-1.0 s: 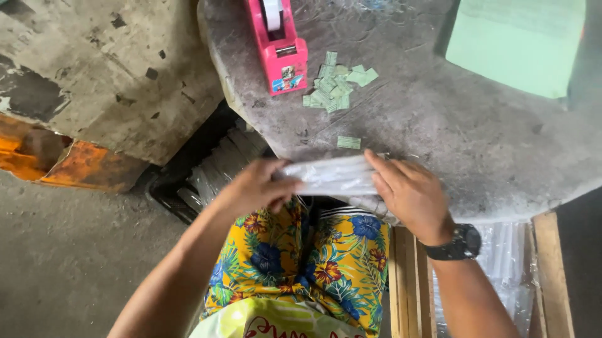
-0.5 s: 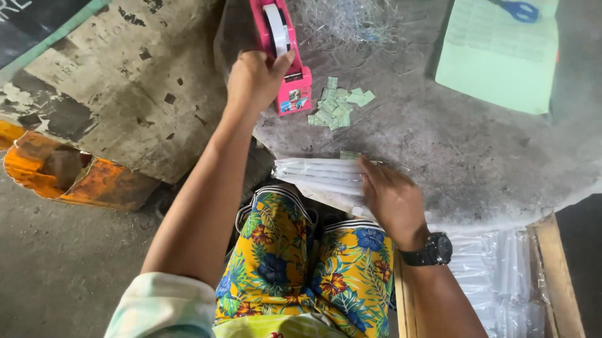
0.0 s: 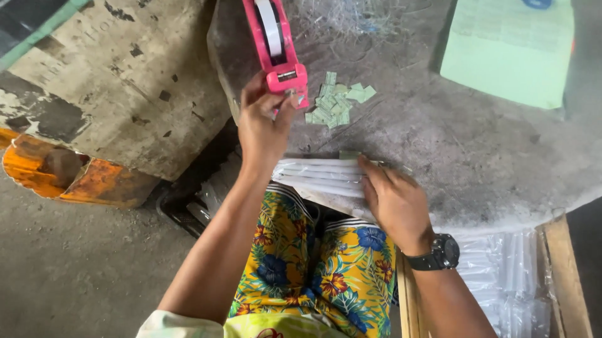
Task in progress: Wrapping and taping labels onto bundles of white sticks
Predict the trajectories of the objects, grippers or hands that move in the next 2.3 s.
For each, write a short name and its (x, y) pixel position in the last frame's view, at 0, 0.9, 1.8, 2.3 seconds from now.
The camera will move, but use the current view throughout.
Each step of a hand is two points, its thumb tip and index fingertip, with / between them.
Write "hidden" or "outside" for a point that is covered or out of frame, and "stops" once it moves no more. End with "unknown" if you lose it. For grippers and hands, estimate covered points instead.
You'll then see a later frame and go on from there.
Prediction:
plastic-wrapped bundle of white sticks: (325, 177) (335, 189) (321, 221) (331, 220)
left hand: (296, 99)/(289, 95) (332, 192)/(324, 166) (320, 205)/(317, 200) (300, 207)/(299, 184)
right hand: (365, 180)/(359, 159) (362, 185)/(349, 166) (349, 204)/(331, 186) (374, 212)/(361, 186)

